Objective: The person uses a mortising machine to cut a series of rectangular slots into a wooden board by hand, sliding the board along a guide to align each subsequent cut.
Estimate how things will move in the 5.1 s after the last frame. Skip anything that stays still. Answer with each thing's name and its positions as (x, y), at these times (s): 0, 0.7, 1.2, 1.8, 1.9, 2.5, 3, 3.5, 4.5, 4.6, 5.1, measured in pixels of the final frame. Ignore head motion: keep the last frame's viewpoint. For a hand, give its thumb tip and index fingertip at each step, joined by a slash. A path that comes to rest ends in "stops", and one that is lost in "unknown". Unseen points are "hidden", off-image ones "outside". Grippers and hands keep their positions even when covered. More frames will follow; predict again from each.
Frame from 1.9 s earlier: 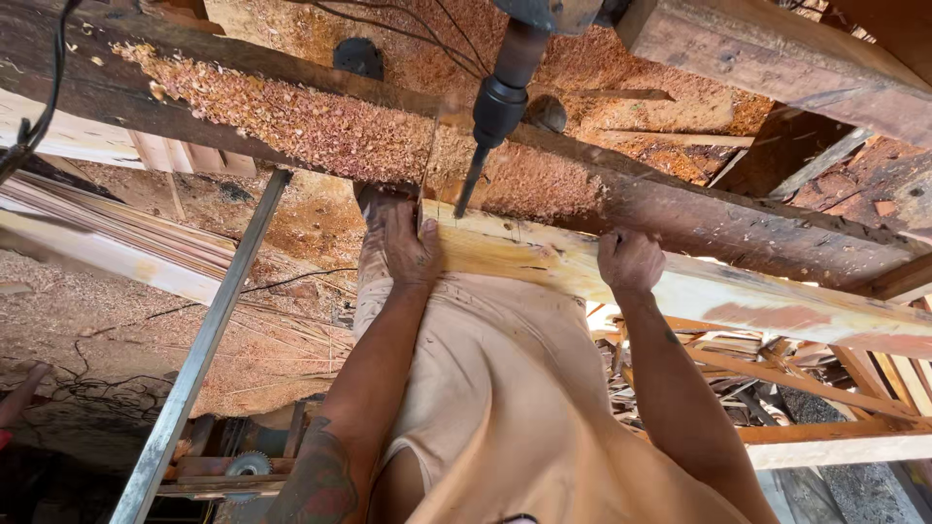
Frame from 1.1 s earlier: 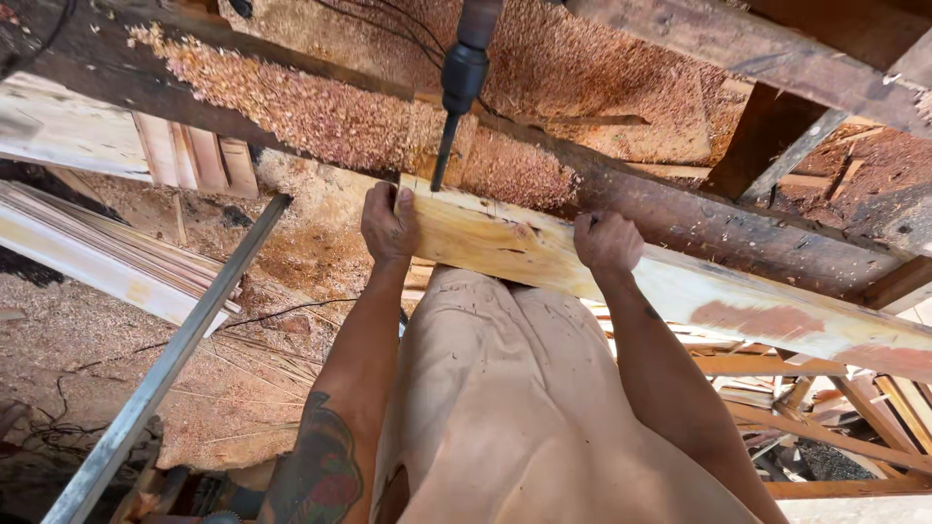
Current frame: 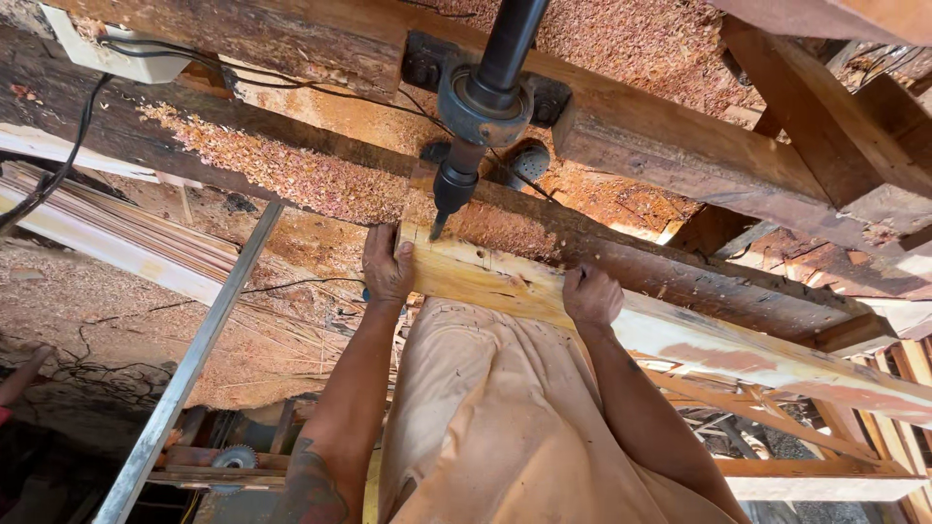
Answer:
long pale wooden board: (655, 329) (630, 335) (607, 345) (595, 342) (600, 342) (602, 329) (614, 320) (619, 317) (626, 308) (625, 311) (608, 337)
left hand: (411, 241)/(399, 233) (405, 231)/(388, 217) (406, 272)/(395, 255) (392, 261)/(381, 250) (390, 258)/(380, 246) (391, 262)/(388, 255) (397, 258)/(392, 250) (398, 255)/(393, 249) (401, 229)/(392, 226) (402, 227)/(392, 226) (392, 243)/(380, 230)
right hand: (576, 269)/(578, 277) (577, 257)/(581, 260) (562, 281)/(565, 284) (563, 269)/(572, 271) (563, 266)/(572, 264) (567, 274)/(567, 281) (569, 274)/(569, 281) (574, 272)/(574, 279) (578, 259)/(579, 266) (579, 257)/(579, 263) (572, 263)/(572, 255)

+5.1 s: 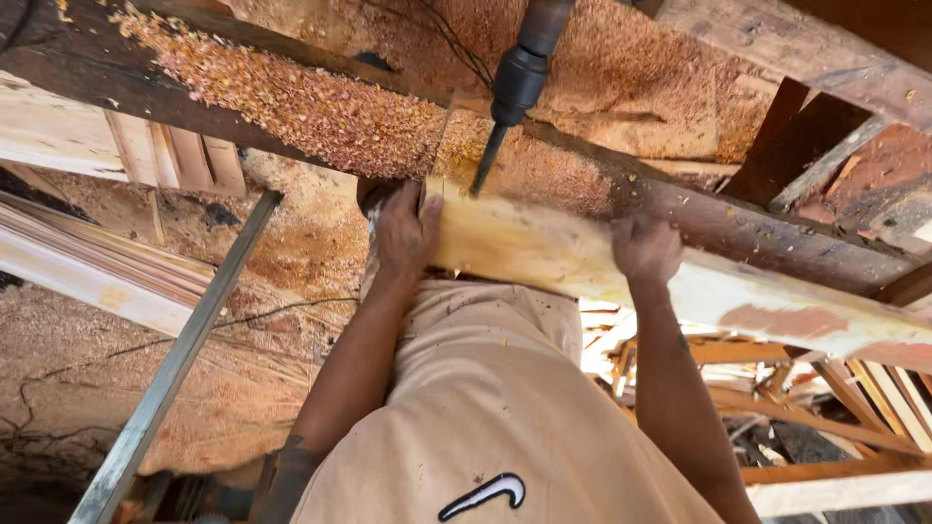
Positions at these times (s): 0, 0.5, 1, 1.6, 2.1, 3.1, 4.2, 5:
long pale wooden board: (692, 287) (679, 293) (682, 266) (686, 257) (691, 254) (695, 240) (661, 279) (668, 262)
left hand: (437, 193)/(416, 189) (435, 209)/(417, 207) (432, 198)/(420, 200) (434, 194)/(419, 197) (435, 191)/(421, 194) (440, 156)/(423, 162) (419, 197)/(407, 201) (418, 194)/(406, 197)
right hand: (632, 219)/(627, 214) (619, 224)/(623, 229) (620, 217)/(620, 229) (618, 224)/(619, 237) (618, 223)/(614, 234) (623, 204)/(621, 217) (605, 214)/(606, 218) (604, 217)/(604, 230)

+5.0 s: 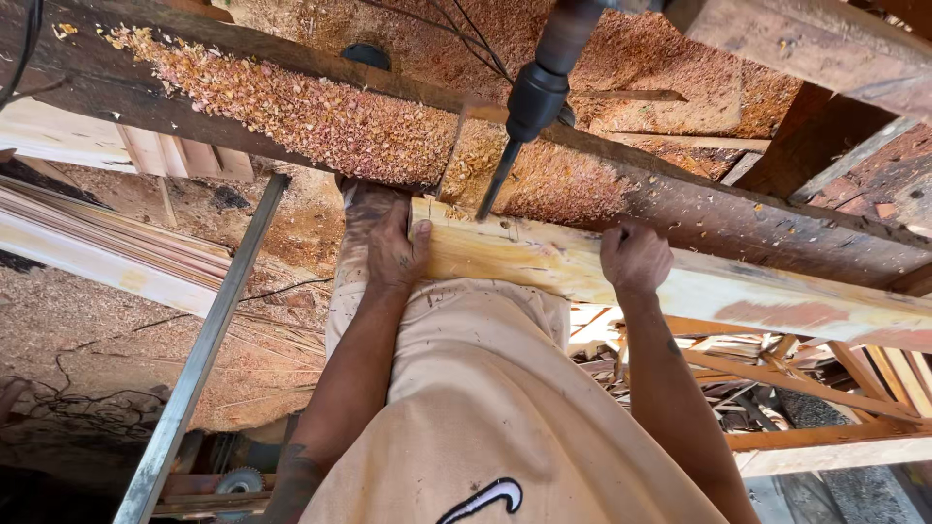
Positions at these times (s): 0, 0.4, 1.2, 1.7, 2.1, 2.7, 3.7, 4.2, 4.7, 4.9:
long pale wooden board: (681, 285) (686, 278) (700, 268) (711, 267) (697, 279) (663, 296) (668, 279) (675, 270) (680, 264) (681, 262)
left hand: (425, 221)/(414, 214) (427, 216)/(413, 211) (434, 200)/(417, 199) (440, 176)/(417, 176) (430, 167)/(414, 167) (412, 214)/(402, 206) (411, 211)/(401, 205) (412, 206)/(402, 200) (418, 193)/(402, 193) (417, 189)/(400, 195)
right hand: (617, 230)/(617, 240) (616, 231)/(617, 244) (625, 226)/(624, 241) (629, 214)/(625, 225) (629, 200)/(631, 211) (604, 224)/(603, 224) (604, 222)/(603, 233) (605, 220)/(603, 228) stops

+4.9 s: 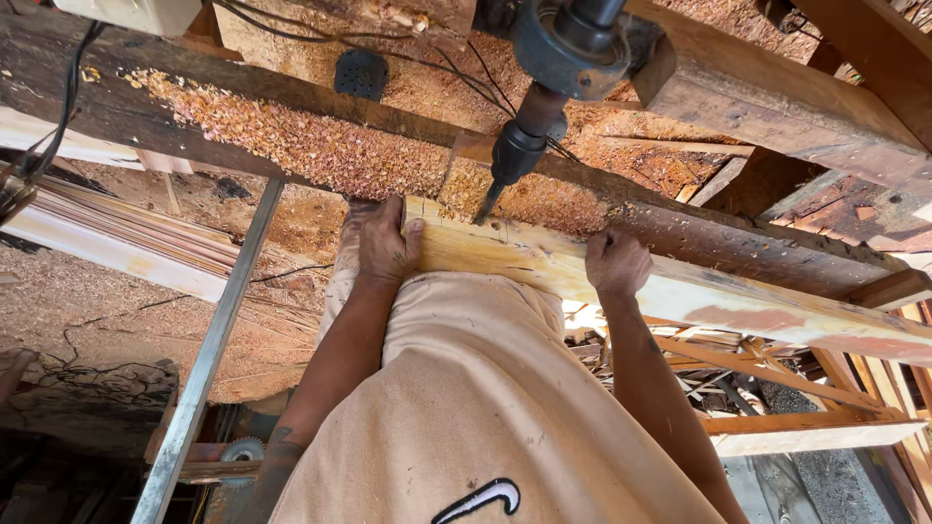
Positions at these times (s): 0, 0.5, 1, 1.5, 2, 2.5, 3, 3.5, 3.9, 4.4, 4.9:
long pale wooden board: (667, 290) (680, 287) (656, 301) (639, 306) (637, 298) (645, 291) (649, 286) (655, 282) (657, 277) (658, 277) (647, 291)
left hand: (421, 217)/(404, 216) (425, 198)/(405, 196) (417, 199)/(402, 190) (405, 223)/(394, 209) (404, 226)/(393, 213) (408, 224)/(397, 213) (410, 219)/(398, 210) (407, 211)/(395, 208) (407, 203)/(395, 200) (409, 188)/(392, 177) (403, 198)/(391, 187)
right hand: (603, 236)/(599, 245) (610, 226)/(605, 232) (605, 217)/(607, 222) (591, 230)/(593, 231) (586, 229)/(588, 234) (590, 231)/(590, 239) (594, 233)/(592, 241) (594, 226)/(592, 237) (593, 222)/(590, 228) (593, 217)/(590, 224) (597, 217)/(597, 221)

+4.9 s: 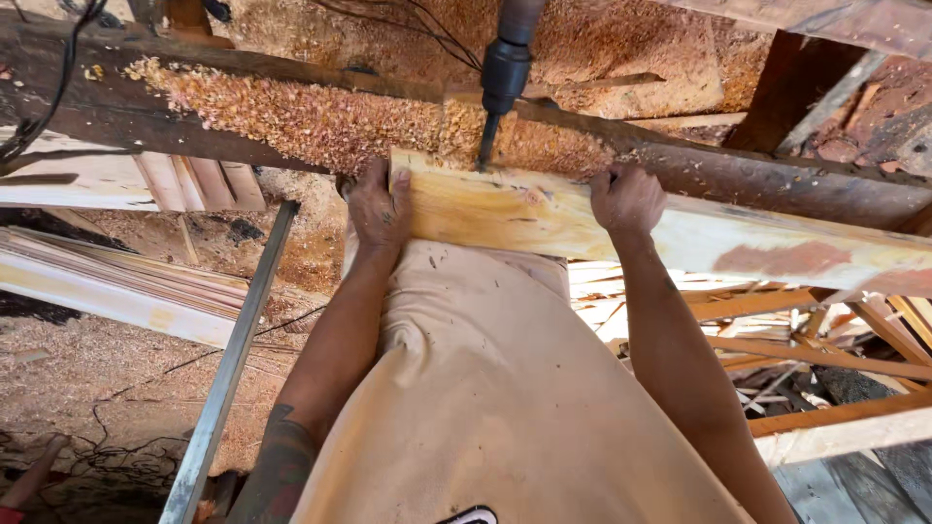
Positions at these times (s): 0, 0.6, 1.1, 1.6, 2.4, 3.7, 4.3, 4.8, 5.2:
long pale wooden board: (673, 236) (660, 245) (663, 229) (656, 228) (643, 233) (645, 227) (648, 234) (660, 228) (664, 235)
left hand: (404, 174)/(394, 177) (405, 201)/(398, 203) (410, 181)/(401, 188) (404, 160)/(395, 165) (402, 200)/(393, 203) (403, 181)/(393, 189) (412, 208)/(405, 215) (433, 183)/(420, 195) (433, 206)/(429, 210)
right hand: (603, 176)/(605, 184) (597, 193)/(597, 203) (602, 187)/(601, 196) (598, 173)/(601, 184) (589, 195)/(593, 207) (593, 190)/(592, 202) (597, 209)/(594, 217) (616, 197)/(616, 207) (616, 207)/(615, 217)

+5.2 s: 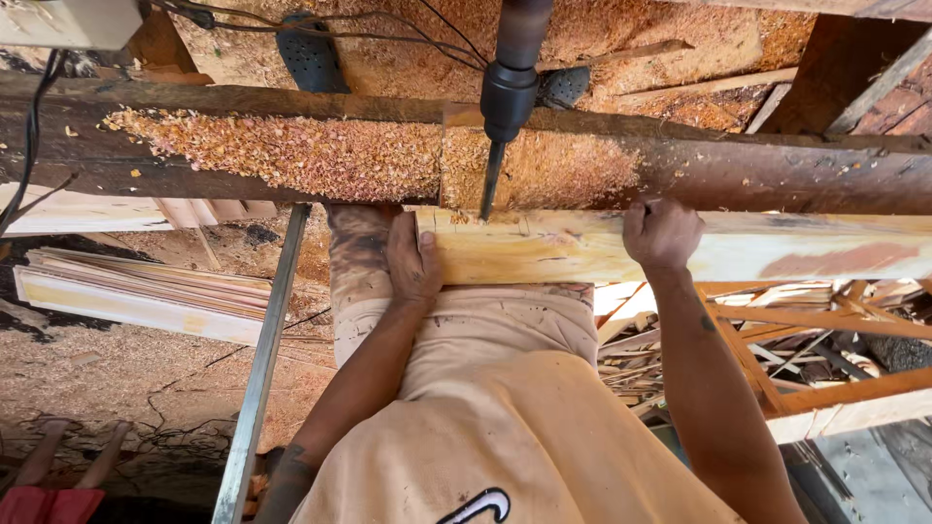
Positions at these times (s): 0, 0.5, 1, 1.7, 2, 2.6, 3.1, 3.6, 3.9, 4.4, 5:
left hand: (427, 231)/(425, 225) (428, 229)/(420, 212) (427, 214)/(418, 204) (430, 223)/(421, 205) (433, 206)/(422, 192) (435, 236)/(422, 214) (436, 210)/(423, 195) (442, 236)/(424, 205) (447, 230)/(428, 196) (457, 201)/(430, 165) (453, 215)/(434, 202)
right hand: (642, 205)/(641, 214) (641, 211)/(642, 221) (647, 189)/(647, 204) (643, 204)/(638, 211) (651, 200)/(651, 214) (641, 217)/(638, 223) (653, 202)/(649, 219) (645, 212)/(643, 220) (651, 212)/(644, 216) (666, 194)/(664, 209) (664, 196)/(661, 206)

